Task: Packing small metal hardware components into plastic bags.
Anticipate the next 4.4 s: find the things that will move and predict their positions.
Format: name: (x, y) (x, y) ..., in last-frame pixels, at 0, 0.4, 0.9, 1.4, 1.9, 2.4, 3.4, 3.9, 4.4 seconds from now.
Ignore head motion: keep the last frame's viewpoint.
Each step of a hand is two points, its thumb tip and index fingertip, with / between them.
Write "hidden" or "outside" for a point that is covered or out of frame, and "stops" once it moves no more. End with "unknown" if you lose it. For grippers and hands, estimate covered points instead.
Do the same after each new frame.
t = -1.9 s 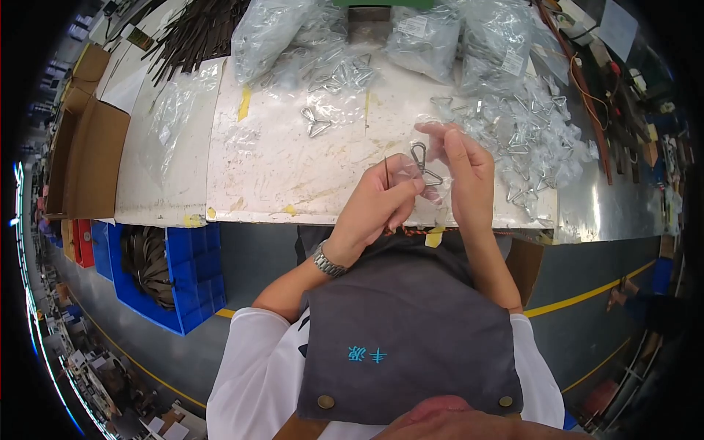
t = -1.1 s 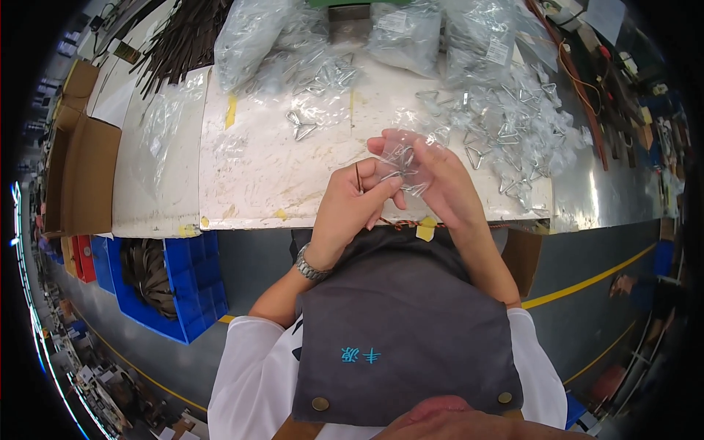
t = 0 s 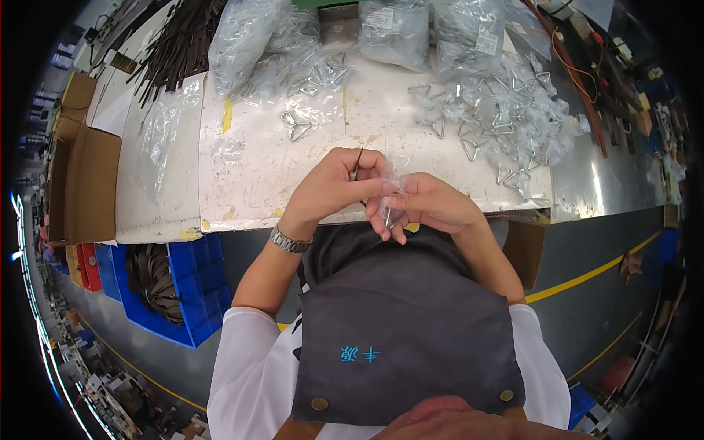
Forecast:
thin awl with braided cord: (354, 172) (346, 174) (337, 178) (358, 171) (378, 164) (398, 157) (310, 130) (340, 130) hidden
metal clasp in clear bag: (389, 200) (384, 195) (381, 195) (377, 180) (384, 187) (396, 167) hidden hidden hidden
metal clasp in clear bag: (296, 125) (296, 125) (296, 125) (296, 125) (296, 125) (296, 125) (347, 136) (377, 143) (387, 170)
left hand: (390, 184)/(396, 183) (380, 180)/(378, 183) (373, 180)/(374, 181) (348, 173)/(367, 139) (368, 193)/(386, 156) (387, 172)/(401, 148) (295, 133)/(299, 125) (360, 132)/(364, 133) (386, 147)/(383, 145)
right hand: (390, 196)/(371, 210) (394, 186)/(369, 195) (391, 187)/(378, 209) (401, 184)/(400, 202) (403, 183)/(404, 196) (400, 176)/(399, 174) (395, 166)/(392, 141) (388, 151)/(385, 150) (388, 159)/(378, 151)

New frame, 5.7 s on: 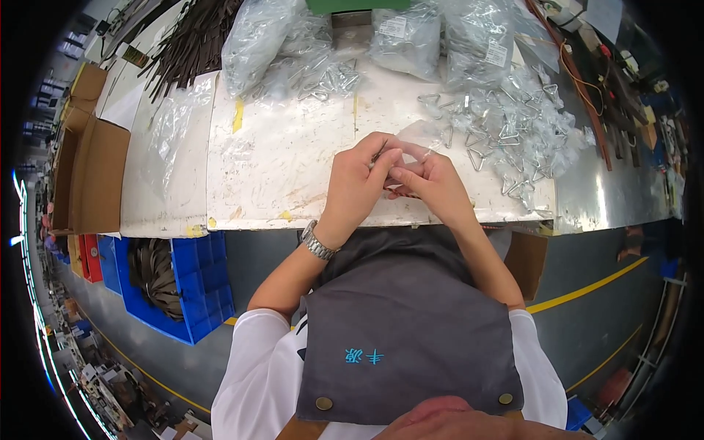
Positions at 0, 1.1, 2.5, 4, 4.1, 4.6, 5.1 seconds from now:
thin awl with braided cord: hidden (355, 169) (363, 172) (405, 179) (409, 174) (336, 119) (326, 119)
metal clasp in clear bag: (401, 170) (398, 149) (397, 193) (405, 187) (405, 191) (533, 106) hidden
bunch of bagged metal clasps: (333, 80) (333, 80) (333, 80) (333, 80) (333, 80) (333, 80) (346, 121)
left hand: (398, 155)/(399, 148) (381, 158)/(385, 168) (389, 177)/(402, 172) (399, 192)/(415, 171) (398, 187)/(412, 168) (355, 120)/(358, 103) (342, 118)/(341, 102)
right hand: (393, 170)/(386, 149) (409, 152)/(400, 139) (402, 199)/(385, 207) (415, 187)/(416, 191) (413, 189)/(414, 194) (520, 106)/(524, 90) (427, 164)/(419, 145)

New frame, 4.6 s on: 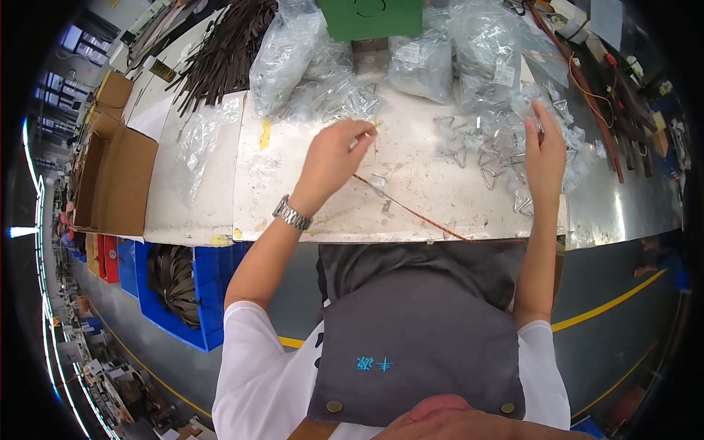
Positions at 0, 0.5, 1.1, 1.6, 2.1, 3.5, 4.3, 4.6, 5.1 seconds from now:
thin awl with braided cord: (355, 142) (346, 141) (330, 107) (323, 113) (361, 161) (371, 184) (375, 188) (371, 187) (374, 195)
bunch of bagged metal clasps: (353, 102) (365, 144) (335, 142) stops
metal clasp in clear bag: hidden (336, 111) (337, 106) (342, 108) (400, 172) (419, 182) (413, 187) stops
left hand: (373, 142)/(375, 127) (361, 141)/(360, 125) (340, 113)/(328, 101) (357, 117)/(351, 119) (392, 157)/(384, 163) (398, 176)/(407, 182) (398, 180)/(414, 185) (391, 173)/(406, 181) (403, 190)/(409, 190)
right hand: (526, 124)/(529, 109) (440, 184)/(432, 166) (407, 194)/(399, 183) (397, 175)/(393, 159) (414, 171)/(408, 180) (422, 158)/(416, 161) (431, 156)/(425, 161) (411, 179)/(411, 177) (428, 171)/(418, 165)

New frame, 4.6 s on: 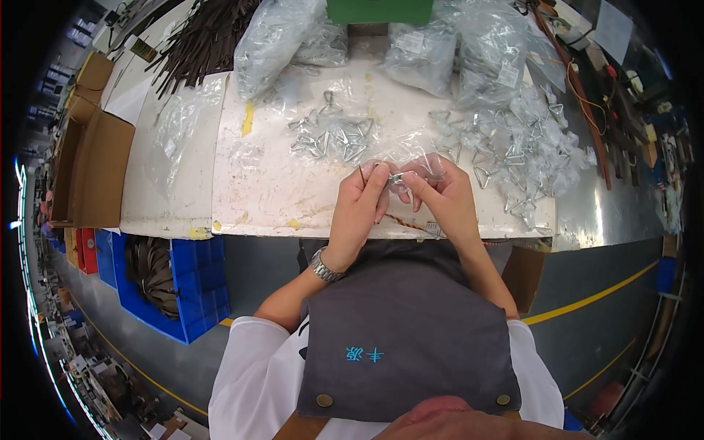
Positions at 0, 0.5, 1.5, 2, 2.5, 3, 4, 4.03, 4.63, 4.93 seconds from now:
thin awl with braided cord: (363, 180) (365, 189) (323, 166) (362, 178) (316, 139) (303, 131) (283, 120) (286, 118) (357, 158) (347, 156)
metal clasp in clear bag: (401, 178) (404, 179) (408, 184) (399, 194) (404, 208) (403, 207) hidden hidden hidden hidden
metal clasp in clear bag: hidden hidden hidden hidden hidden hidden (297, 105) (301, 105) (406, 158) (400, 171)
left hand: (385, 167)/(400, 175) (397, 185)/(402, 185) (367, 167)/(377, 162) (391, 177)/(391, 177) (345, 152)/(355, 132) (386, 207)/(401, 181) (299, 122)/(291, 117) (303, 122)/(292, 118) (388, 160)/(387, 161) (383, 153)/(379, 146)
right hand: (406, 174)/(405, 172) (425, 167)/(414, 160) (416, 171)/(398, 180) (395, 204)/(389, 198) (406, 204)/(397, 215) (405, 200)/(397, 212) (416, 181)/(411, 160) (413, 180)/(408, 159) (415, 158)/(412, 159) (412, 174)/(413, 172)

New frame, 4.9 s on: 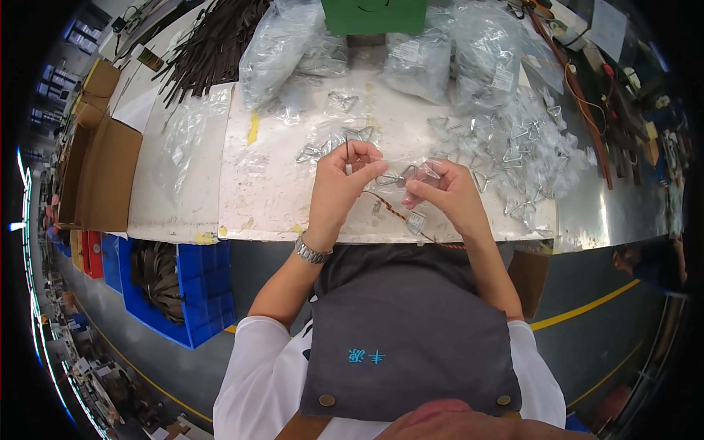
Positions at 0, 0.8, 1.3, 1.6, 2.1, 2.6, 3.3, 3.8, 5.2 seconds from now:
thin awl with braided cord: (349, 163) (357, 169) (381, 190) (372, 190) (371, 192) (368, 186) (346, 191) hidden (306, 137)
metal clasp in clear bag: (400, 176) (431, 166) (417, 179) (407, 183) (405, 188) (402, 216) (387, 216) (396, 204) hidden
left hand: (383, 159)/(379, 153) (390, 165)/(392, 163) (412, 186)/(415, 191) (403, 188)/(408, 184) (404, 198)/(409, 190) (399, 203)/(407, 194) (372, 203)/(379, 203) (385, 208)/(404, 182) (330, 137)/(332, 129)
right hand: (412, 179)/(413, 178) (425, 162)/(414, 162) (433, 148)/(400, 150) (428, 164)/(399, 167) (415, 178)/(391, 182) (401, 217)/(386, 228) (403, 210)/(384, 224) (405, 203)/(395, 207) (403, 177)/(401, 158)

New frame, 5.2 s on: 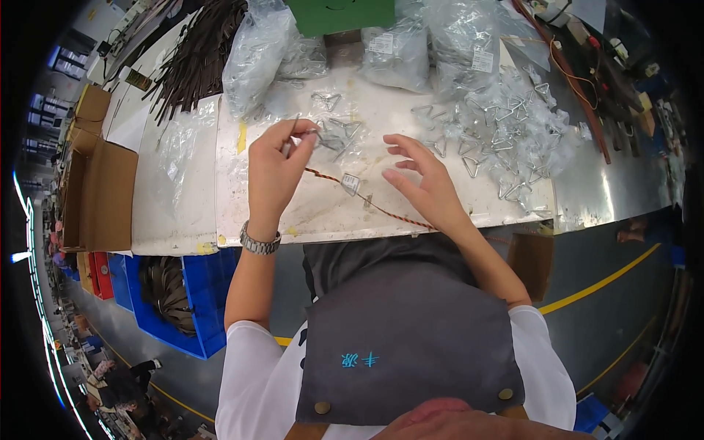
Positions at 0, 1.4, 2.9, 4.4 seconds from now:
thin awl with braided cord: (289, 141) (356, 176) (367, 188) (365, 188)
metal clasp in clear bag: (323, 139) (392, 171) (402, 180) (402, 179)
left hand: (313, 138)/(314, 130) (382, 168)/(389, 176) (394, 179)/(398, 193) (388, 178)/(399, 190)
right hand: (390, 170)/(386, 151) (404, 166)/(398, 161) (400, 164)/(402, 163) (410, 157)/(396, 155)

